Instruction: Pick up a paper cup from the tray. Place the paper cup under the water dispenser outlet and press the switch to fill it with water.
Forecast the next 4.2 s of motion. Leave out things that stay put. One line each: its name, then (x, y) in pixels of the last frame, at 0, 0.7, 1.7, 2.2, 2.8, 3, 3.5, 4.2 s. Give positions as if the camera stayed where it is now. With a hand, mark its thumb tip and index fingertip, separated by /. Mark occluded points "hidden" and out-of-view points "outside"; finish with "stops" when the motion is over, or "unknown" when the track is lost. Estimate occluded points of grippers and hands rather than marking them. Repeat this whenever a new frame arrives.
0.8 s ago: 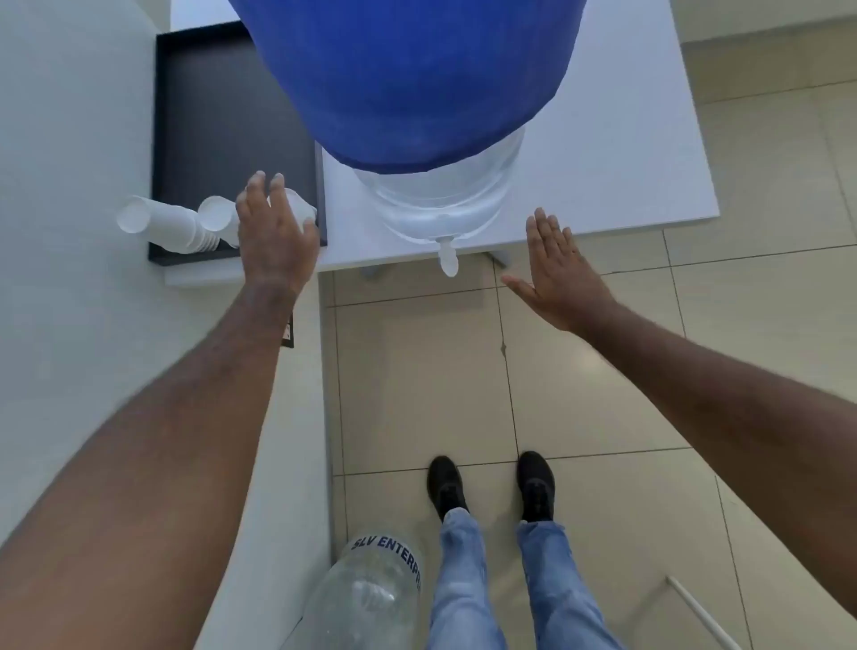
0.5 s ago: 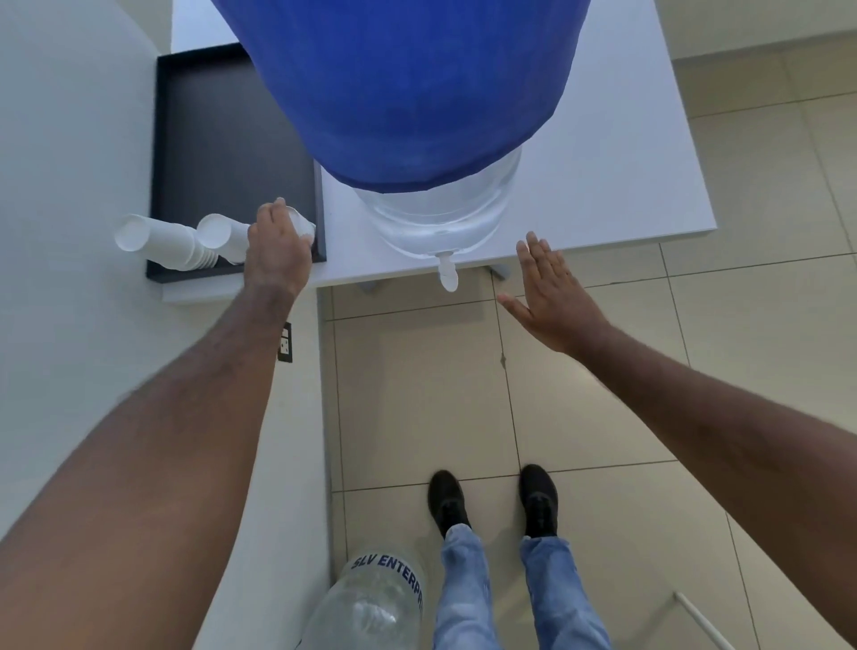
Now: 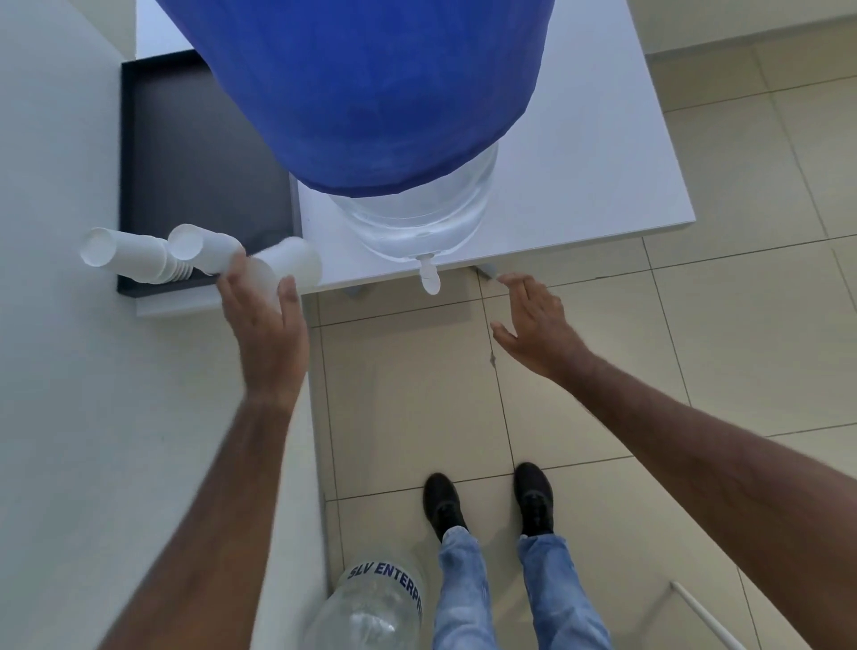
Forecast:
white paper cup: (284, 268) (460, 337) (440, 309) (433, 304) (431, 299) stops
left hand: (284, 284)/(246, 256) (433, 358)/(456, 349) (438, 289)/(431, 267) (437, 280)/(431, 267) (422, 266)/(428, 262) stops
right hand: (496, 328)/(503, 285) (440, 366)/(460, 328) (424, 333)/(443, 297) (417, 326)/(437, 292) (417, 321)/(436, 287) (417, 320)/(436, 284) stops

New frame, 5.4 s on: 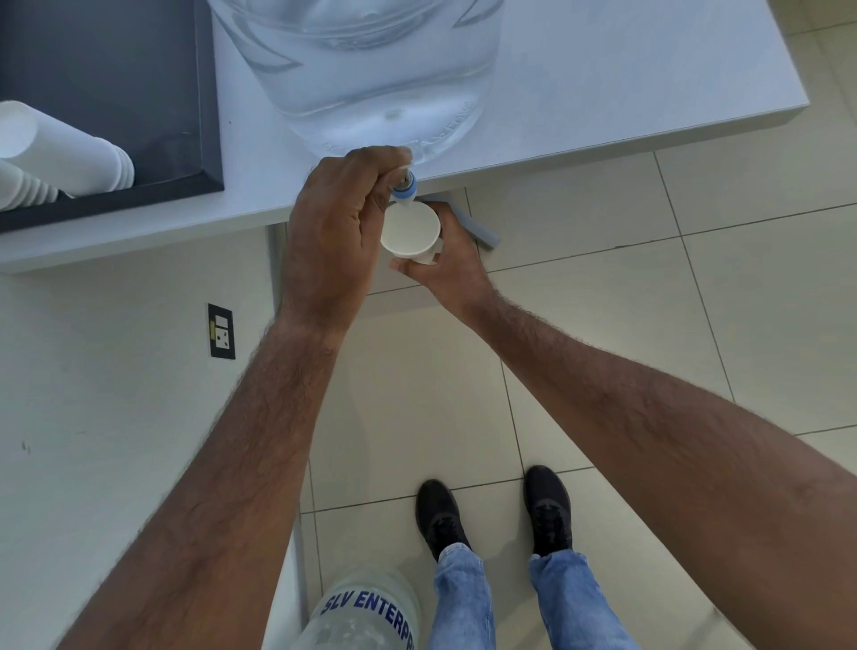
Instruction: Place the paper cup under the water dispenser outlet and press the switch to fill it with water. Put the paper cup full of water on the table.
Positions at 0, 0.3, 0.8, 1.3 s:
white paper cup: (411, 232) (421, 231) (467, 244) (622, 159)
white dispenser tap lever: (399, 168) (404, 189) stops
left hand: (389, 173)/(396, 161) (400, 215)/(402, 192) (400, 218)/(407, 184) (510, 177)/(532, 133)
right hand: (392, 264)/(416, 215) (397, 260)/(420, 213) (444, 276)/(472, 226) (584, 200)/(627, 137)

